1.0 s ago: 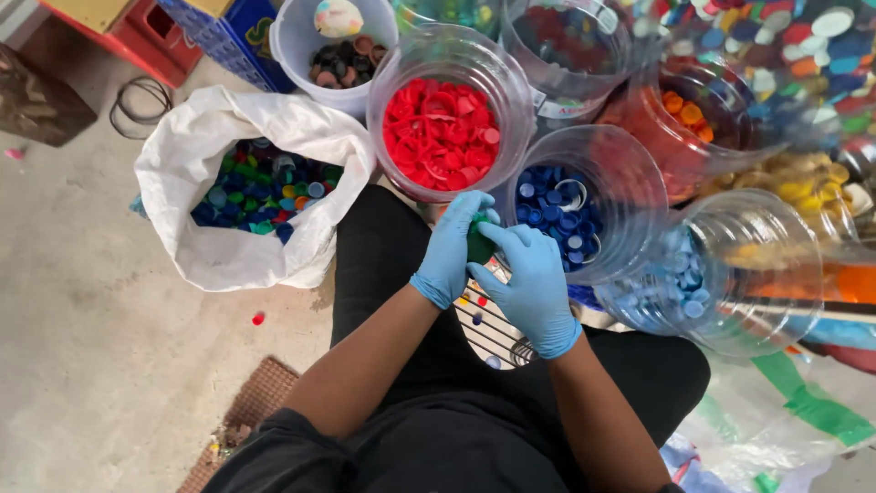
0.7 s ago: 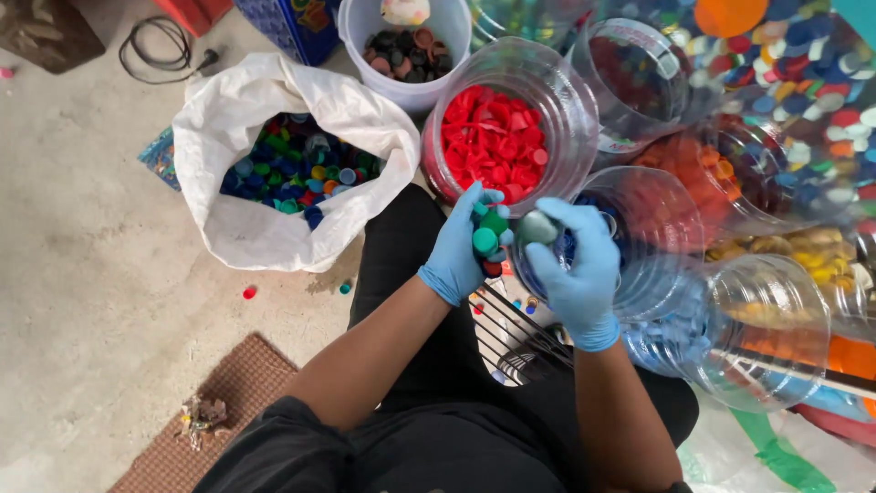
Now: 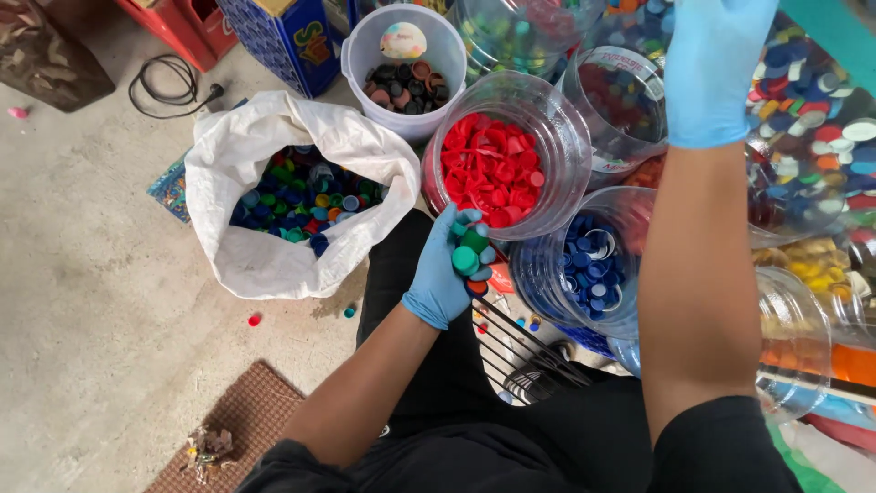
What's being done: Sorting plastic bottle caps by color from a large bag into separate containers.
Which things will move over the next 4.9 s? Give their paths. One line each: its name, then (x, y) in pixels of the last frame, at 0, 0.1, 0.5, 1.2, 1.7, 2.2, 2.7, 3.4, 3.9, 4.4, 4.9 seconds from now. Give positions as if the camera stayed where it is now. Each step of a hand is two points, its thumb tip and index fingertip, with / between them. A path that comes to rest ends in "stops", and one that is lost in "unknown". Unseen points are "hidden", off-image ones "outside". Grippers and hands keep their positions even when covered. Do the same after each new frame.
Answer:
handful of mostly green bottle caps: (472, 251) (472, 247) (470, 250) (477, 243) (465, 232) (477, 247) (478, 250) (451, 225) (475, 244) (515, 304) (527, 302)
teal bottle cap: (465, 259) (465, 255) (470, 253) (474, 253) (464, 243) (485, 255) (637, 172) hidden hidden hidden hidden
small bunch of dark blue bottle caps: hidden hidden hidden hidden hidden hidden hidden (505, 252) (527, 280) (570, 293) (593, 346)
left hand: (456, 204)/(480, 215) (454, 202)/(478, 213) (455, 197)/(480, 204) (454, 196)/(480, 211) (444, 189)/(468, 202) (467, 203)/(493, 220) (458, 202)/(484, 220) (421, 183)/(456, 195) (463, 202)/(482, 212) (515, 282)/(536, 279) (534, 259)/(549, 284)

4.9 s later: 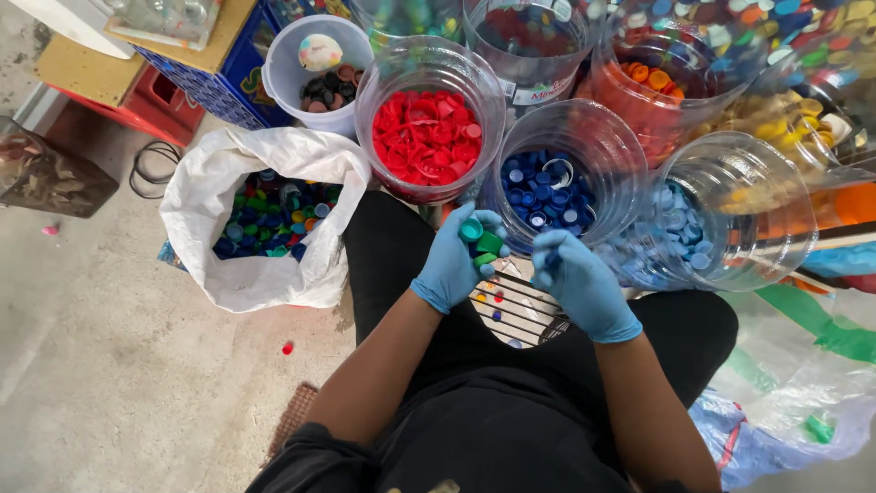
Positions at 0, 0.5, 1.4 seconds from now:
handful of mostly green bottle caps: (482, 242) (473, 191) (476, 96)
left hand: (474, 202)/(497, 220) (471, 149)/(492, 163) (486, 81)/(496, 68)
right hand: (559, 250)/(537, 242) (511, 289)/(502, 294) (509, 268)/(500, 277)

